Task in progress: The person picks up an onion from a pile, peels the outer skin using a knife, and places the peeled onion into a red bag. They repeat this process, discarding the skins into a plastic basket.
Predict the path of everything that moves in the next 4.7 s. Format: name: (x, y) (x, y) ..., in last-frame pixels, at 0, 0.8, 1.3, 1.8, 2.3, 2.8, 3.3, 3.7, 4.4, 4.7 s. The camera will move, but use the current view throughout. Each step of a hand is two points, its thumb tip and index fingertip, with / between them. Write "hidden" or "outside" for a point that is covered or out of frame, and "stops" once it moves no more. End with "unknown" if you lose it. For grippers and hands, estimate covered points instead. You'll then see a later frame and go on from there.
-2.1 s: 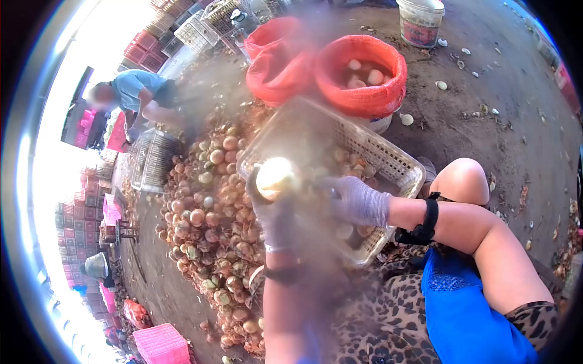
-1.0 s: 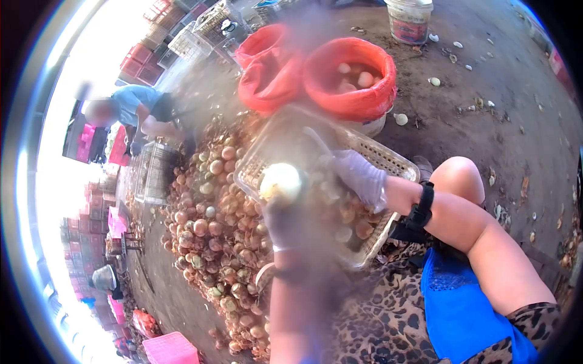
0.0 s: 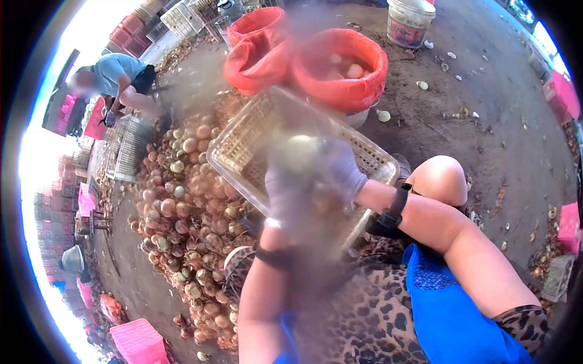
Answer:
pale onion: (301, 153) (281, 145) (278, 140) (299, 169) (293, 147) (293, 159) (305, 143) (333, 62) hidden hidden
curved peeling knife: hidden (301, 135) (298, 130) hidden hidden hidden (321, 113) (359, 61) hidden hidden
left hand: (310, 153)/(291, 134) (298, 158)/(267, 137) (272, 163)/(257, 140) (280, 167)/(296, 155) (273, 162)/(273, 152) (289, 174)/(276, 149) (283, 176)/(279, 156) (171, 219)/(169, 203) (236, 321)/(234, 323) (233, 321)/(230, 321)
right hand: (305, 162)/(307, 149) (281, 157)/(288, 139) (283, 151)/(289, 141) (299, 139)/(298, 139) (300, 150)/(290, 146) (300, 152)/(298, 151) (321, 128)/(304, 141) (344, 86)/(333, 92) (332, 164)/(338, 165) (335, 167)/(340, 165)

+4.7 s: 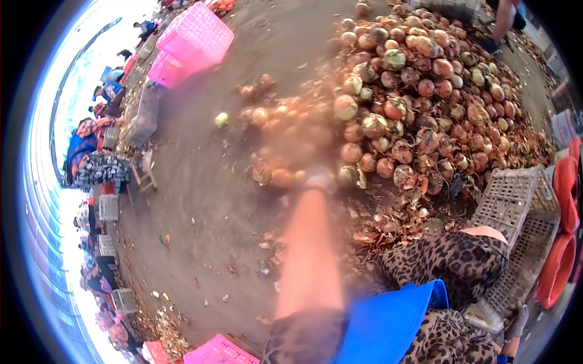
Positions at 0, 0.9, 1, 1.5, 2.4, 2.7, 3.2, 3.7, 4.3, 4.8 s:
large yellow onion: hidden (556, 264) hidden hidden (553, 277) hidden (548, 276) (556, 292) hidden hidden
curved peeling knife: hidden hidden hidden (551, 312) (547, 305) (541, 300) (543, 300) (541, 289) (554, 305) hidden
left hand: (330, 180)/(324, 174) (564, 266)/(566, 240) unknown
right hand: (522, 300)/(519, 299) (549, 309)/(548, 297) unknown

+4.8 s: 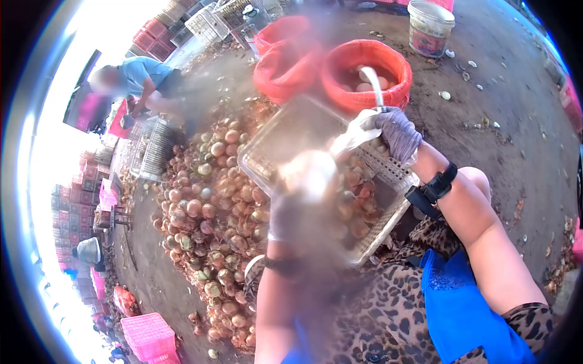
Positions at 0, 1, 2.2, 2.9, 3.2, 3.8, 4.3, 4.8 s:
large yellow onion: (307, 177) (304, 170) (304, 180) (308, 184) (313, 185) (297, 172) (264, 172) (283, 174)
curved peeling knife: (376, 91) (305, 177) (310, 188) (320, 185) (324, 182) (321, 171) (323, 182) (311, 175)
left hand: (307, 187)/(310, 157) (300, 177)/(310, 160) (306, 188)/(292, 161) (307, 193)/(315, 172) (311, 195)/(319, 176) (273, 172)/(305, 164) (243, 179)/(262, 167) (260, 177)/(282, 166)
right hand: (366, 119)/(365, 121) (333, 188)/(322, 157) (337, 196)/(325, 160) (346, 197)/(328, 159) (351, 201)/(326, 173) (324, 180)/(321, 170) (341, 196)/(329, 166) (327, 187)/(319, 159)

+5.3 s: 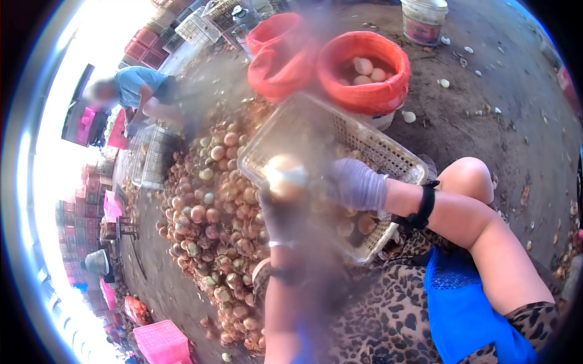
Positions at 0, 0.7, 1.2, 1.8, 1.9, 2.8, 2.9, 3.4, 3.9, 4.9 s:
large yellow onion: (286, 177) (292, 184) (296, 191) (289, 199) (291, 197) (294, 198) (305, 200) (301, 192) (295, 183) (294, 177)
curved peeling knife: (308, 177) (326, 144) (340, 118) (312, 195) hidden hidden hidden (317, 129) hidden hidden
left hand: (289, 187)/(283, 171) (271, 187)/(298, 168) (276, 193)/(299, 170) (266, 204)/(293, 180) (275, 202)/(296, 174) (266, 205)/(294, 177) (278, 200)/(304, 174) (267, 191)/(308, 177) (269, 192)/(279, 161) (305, 181)/(292, 165)
right hand: (315, 185)/(303, 156) (327, 162)/(315, 150) (337, 139)/(340, 135) (326, 206)/(301, 178) (331, 206)/(304, 176) (328, 164)/(315, 162) (325, 174)/(315, 179) (317, 158)/(318, 163) (317, 183)/(312, 180) (315, 181)/(303, 158)

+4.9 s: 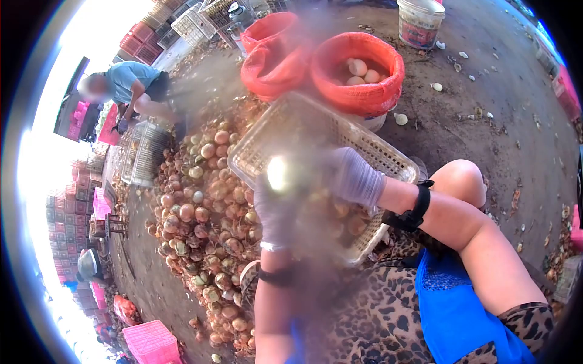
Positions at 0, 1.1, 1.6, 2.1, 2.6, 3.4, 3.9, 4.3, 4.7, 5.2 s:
large yellow onion: (286, 175) (284, 180) (274, 172) (285, 168) (315, 141) (364, 54) hidden hidden hidden hidden
curved peeling knife: hidden (337, 132) (298, 168) (335, 149) hidden hidden (344, 141) (321, 181) (331, 190) (275, 211)
left hand: (297, 179)/(284, 163) (294, 194)/(282, 163) (286, 192)/(290, 163) (258, 177)/(304, 149) (302, 144)/(325, 130) (332, 71)/(348, 66) (202, 299)/(209, 295) (248, 277)/(244, 278) (264, 276)/(261, 272) (232, 232)/(231, 215)
right hand: (307, 179)/(296, 155) (345, 149)/(349, 141) (307, 186)/(296, 171) (338, 161)/(336, 144) (358, 161)/(348, 127) (398, 108)/(388, 102) (355, 154)/(349, 147) (329, 195)/(328, 185) (338, 204)/(340, 194) (271, 226)/(269, 210)

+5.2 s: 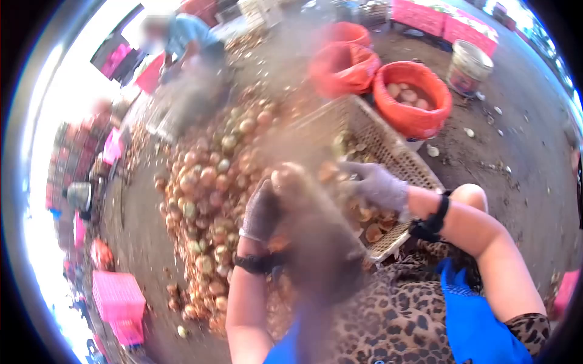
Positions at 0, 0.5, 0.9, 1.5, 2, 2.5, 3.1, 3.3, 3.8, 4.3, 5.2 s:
small brownish onion: (289, 182) (372, 137) (387, 142) (372, 151) (356, 152) (353, 156) (356, 146) (357, 155) (352, 156) (375, 151) (378, 149)
curved peeling knife: (346, 177) (409, 139) (379, 128) (395, 125) (387, 164) (378, 172) hidden hidden hidden hidden hidden
left hand: (289, 190)/(289, 176) (373, 148)/(374, 135) (393, 147)/(400, 143) (386, 157)/(375, 143) (346, 141)/(362, 142) (336, 142)/(355, 144) (368, 149)/(350, 133) (364, 152)/(353, 144) (347, 149)/(351, 145) (375, 156)/(377, 147) (387, 155)/(374, 137)
right hand: (342, 188)/(337, 177) (406, 145)/(401, 142) (396, 146)/(394, 145) (398, 160)/(393, 158) (391, 175)/(384, 162) (391, 194)/(385, 183) (382, 188)/(380, 185) (384, 186)/(384, 183) (386, 194)/(382, 190) (393, 160)/(388, 153) (394, 160)/(387, 154)

